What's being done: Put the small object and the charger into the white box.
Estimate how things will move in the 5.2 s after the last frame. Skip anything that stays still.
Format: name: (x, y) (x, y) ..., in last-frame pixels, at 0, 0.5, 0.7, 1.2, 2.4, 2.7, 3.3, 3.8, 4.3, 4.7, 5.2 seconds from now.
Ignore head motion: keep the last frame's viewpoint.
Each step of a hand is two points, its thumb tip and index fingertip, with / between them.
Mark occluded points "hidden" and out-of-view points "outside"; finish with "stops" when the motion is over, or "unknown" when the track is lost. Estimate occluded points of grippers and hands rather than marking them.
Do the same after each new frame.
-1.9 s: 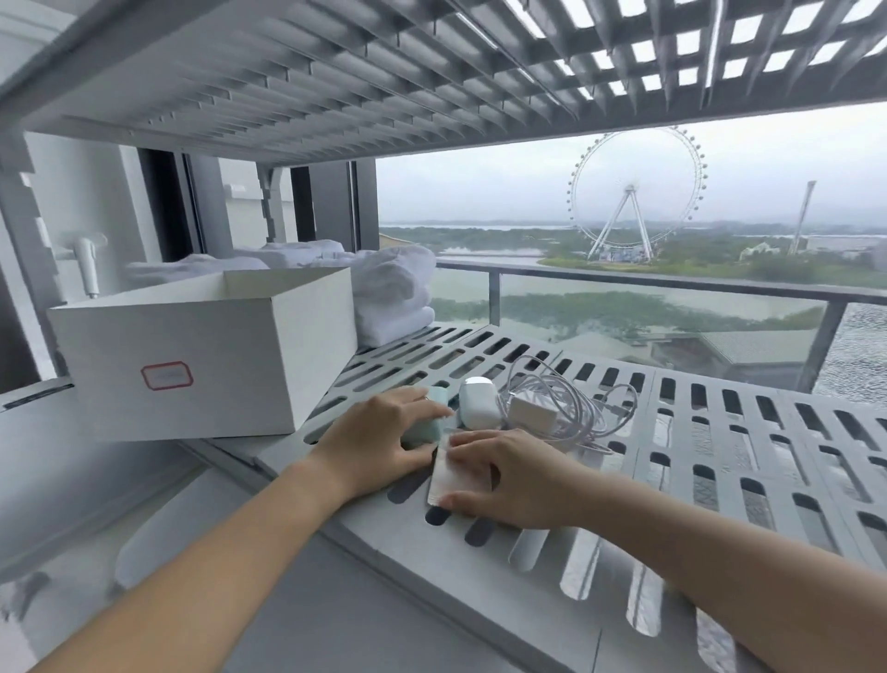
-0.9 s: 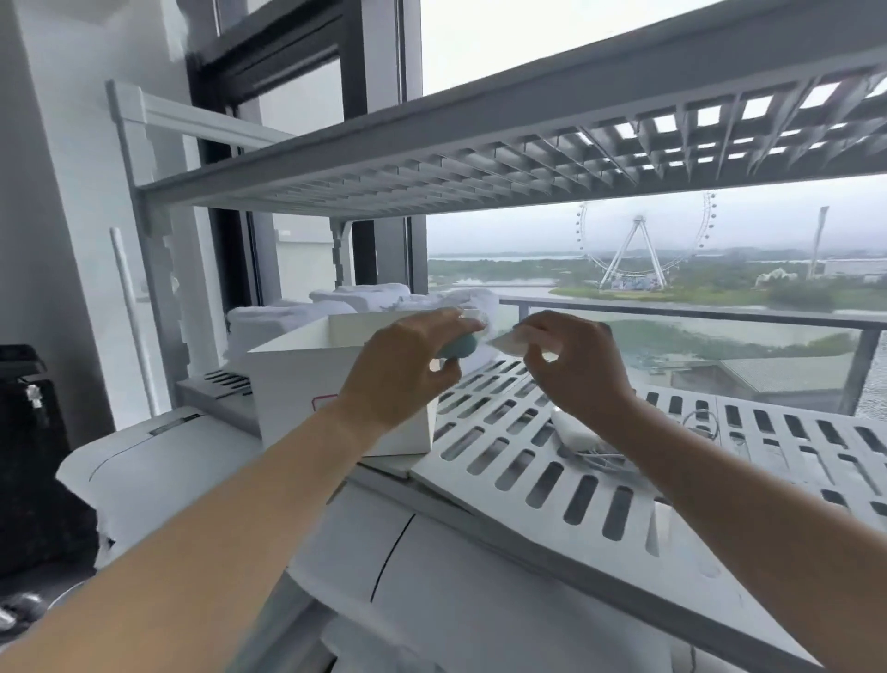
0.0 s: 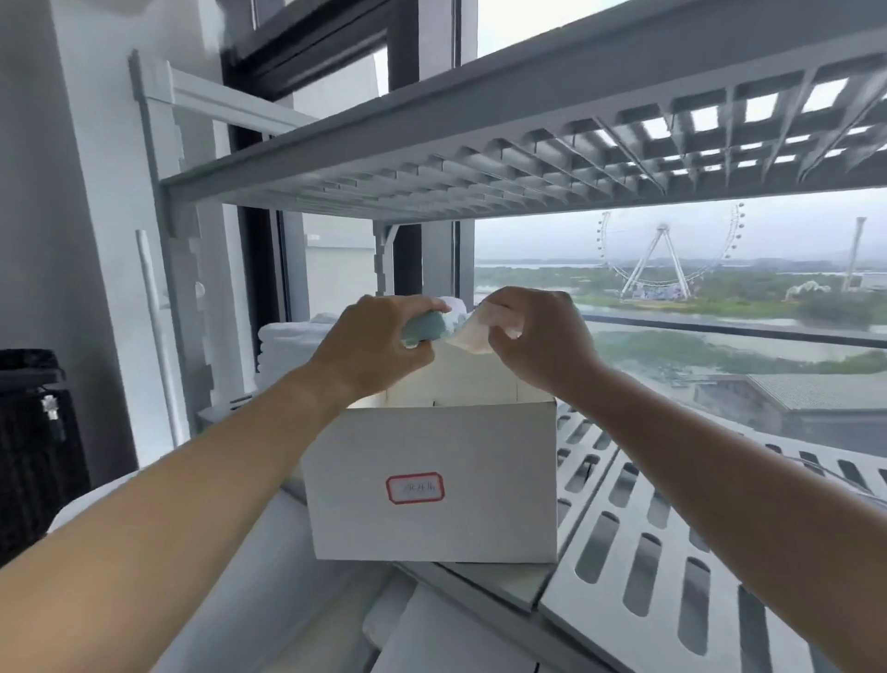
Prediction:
white cardboard box with red label: (432, 451) (432, 451) (432, 451) (437, 475) (388, 510) (396, 511) (382, 500) (401, 497) (446, 488) (413, 483) (408, 476)
mint green power bank: (425, 326) (411, 328) (410, 332) (389, 374) (266, 563) stops
flat white card packet: (478, 327) (454, 327) (447, 325) (436, 389) (358, 441) (349, 437) (354, 511) (343, 529) hidden hidden hidden
left hand: (428, 344)/(447, 307) (416, 350)/(442, 330) (419, 354)/(446, 333) (419, 390)/(441, 367) (326, 458)/(351, 423) (294, 460)/(319, 442) (268, 502)/(302, 479) (279, 499)/(333, 462) (370, 395)/(392, 394) (416, 390)/(437, 387) (746, 478)/(765, 461)
right hand: (501, 326)/(478, 307) (479, 326)/(461, 321) (477, 324)/(458, 322) (469, 375)/(455, 379) (407, 415)/(396, 418) (407, 416)/(395, 420) (404, 518)/(400, 498) (376, 539)/(380, 488) (429, 385)/(428, 374) (463, 377)/(464, 363) (759, 471)/(752, 457)

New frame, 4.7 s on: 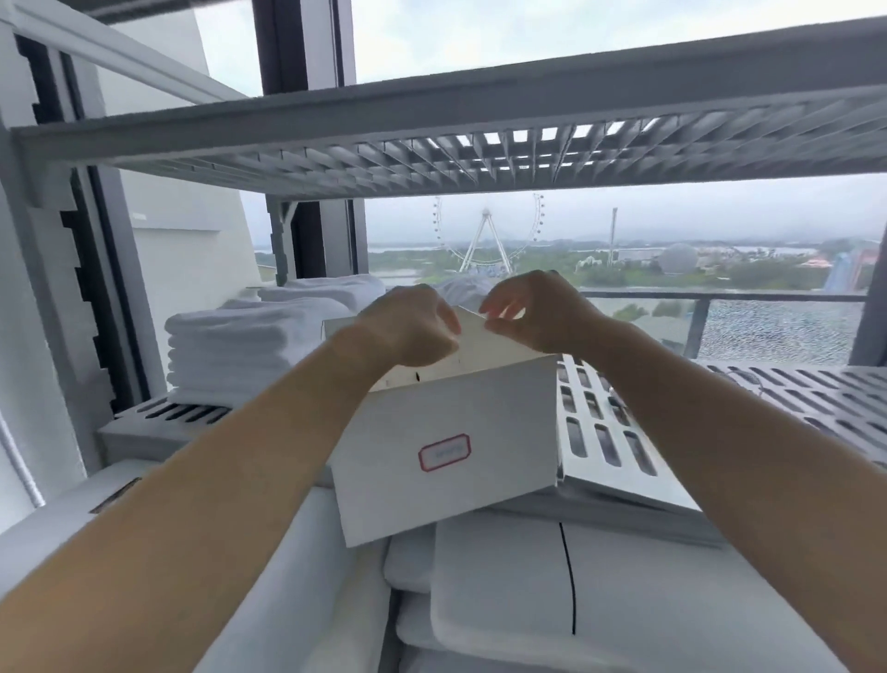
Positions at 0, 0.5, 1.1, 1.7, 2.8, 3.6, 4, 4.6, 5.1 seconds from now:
white cardboard box with red label: (443, 423) (434, 420) (434, 420) (434, 420) (434, 420) (434, 420) (443, 432) (439, 442) (446, 439)
small white rounded case: hidden (697, 401) (678, 404) (660, 385) (576, 272) (403, 361) (401, 422) (426, 442) (422, 465)
white charger with coiled cable: (687, 384) (687, 384) (720, 408) (695, 407) (631, 288) (451, 321) (460, 350) (459, 332) (457, 340)
left hand: (458, 338)/(470, 334) (680, 358)/(684, 348) (688, 420)/(666, 375) (645, 391)/(651, 376) (540, 283)/(555, 249) (381, 365)/(413, 331) (383, 429)/(410, 397) (438, 452)/(427, 419) (394, 404)/(397, 386)
right hand: (486, 324)/(482, 315) (674, 359)/(668, 351) (703, 398)/(692, 383) (699, 436)/(653, 388) (601, 327)/(578, 272) (464, 352)/(428, 312) (479, 367)/(432, 339) (478, 358)/(439, 321) (477, 365)/(440, 329)

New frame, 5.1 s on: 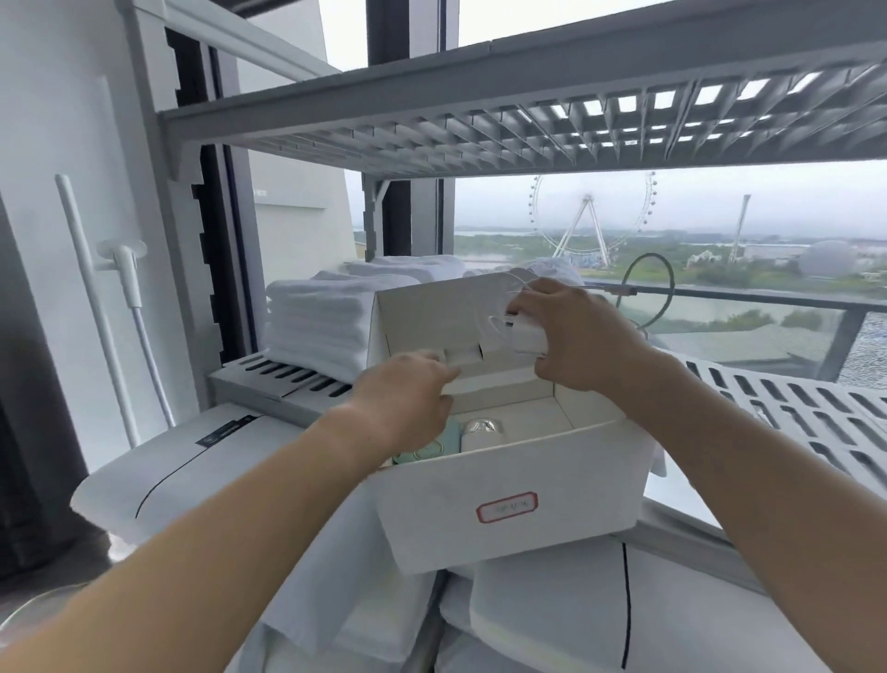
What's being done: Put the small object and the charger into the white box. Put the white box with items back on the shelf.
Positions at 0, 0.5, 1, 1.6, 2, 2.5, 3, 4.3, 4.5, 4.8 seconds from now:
white cardboard box with red label: (506, 430) (508, 429) (503, 430) (508, 434) (507, 433) (505, 431) (512, 436) (518, 434) (511, 436) (452, 469)
white charger with coiled cable: (521, 327) (478, 352) (430, 369) (475, 423) (462, 424) (477, 408) (477, 408) hidden hidden hidden
left hand: (453, 388)/(459, 369) (450, 392)/(457, 368) (449, 399)/(452, 372) (451, 392)/(459, 371) (437, 400)/(456, 374) (445, 396)/(457, 376) (474, 345)/(488, 328) (523, 455)/(490, 415) (521, 458)/(494, 424) (460, 494)/(429, 460)
right hand: (546, 357)/(510, 315) (533, 374)/(489, 335) (486, 391)/(476, 351) (520, 416)/(513, 402) (479, 387)/(454, 368) (492, 386)/(473, 364) (502, 364)/(496, 349) (535, 452)/(531, 398) (542, 457)/(539, 405) (491, 501)/(492, 440)

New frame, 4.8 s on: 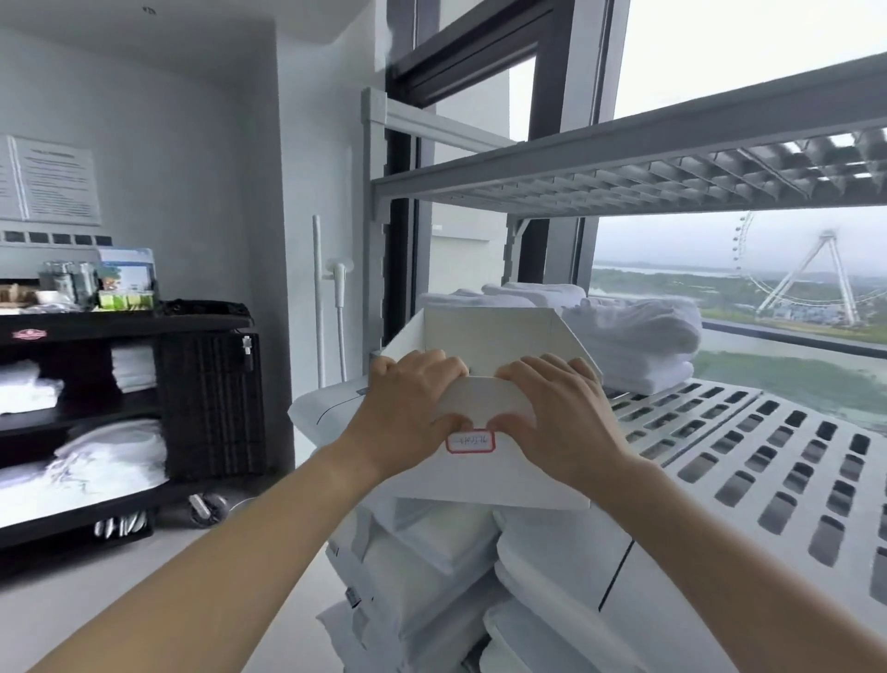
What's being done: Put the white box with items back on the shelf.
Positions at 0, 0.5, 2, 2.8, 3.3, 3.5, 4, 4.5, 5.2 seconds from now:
white cardboard box with red label: (482, 409) (196, 406) hidden hidden hidden hidden hidden hidden hidden
left hand: (471, 411)/(457, 386) (216, 423)/(192, 396) unknown
right hand: (488, 418)/(496, 383) (239, 428)/(246, 386) unknown

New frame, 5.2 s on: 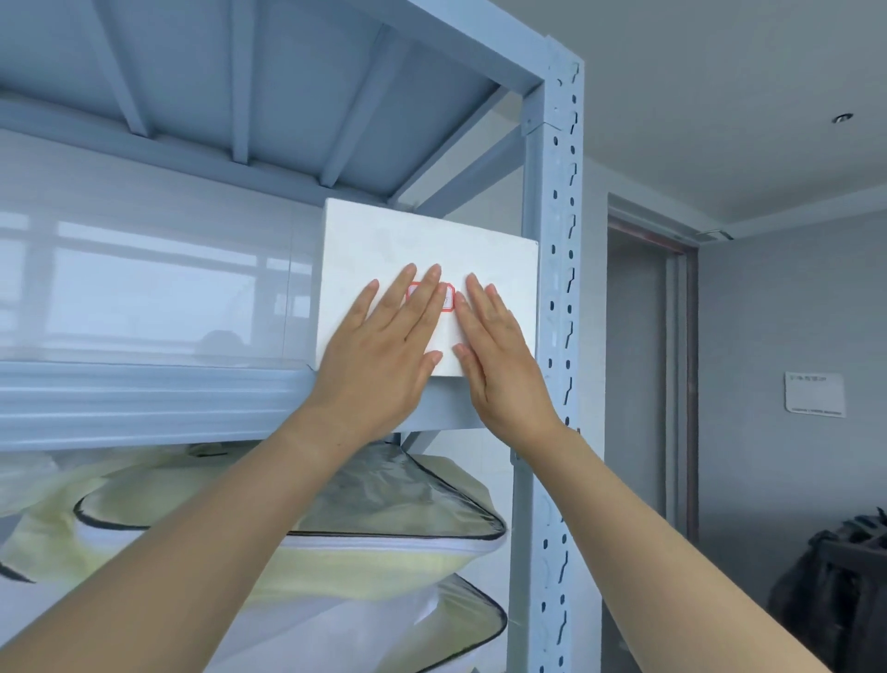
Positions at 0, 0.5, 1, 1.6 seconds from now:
white cardboard box with red label: (425, 291) (411, 302) (410, 303) (418, 309)
left hand: (435, 345)/(435, 281) (406, 354)/(435, 326) (434, 384)/(441, 328) (430, 388)/(438, 348)
right hand: (460, 341)/(457, 291) (459, 353)/(463, 327) (453, 358)/(458, 323) (463, 382)/(477, 347)

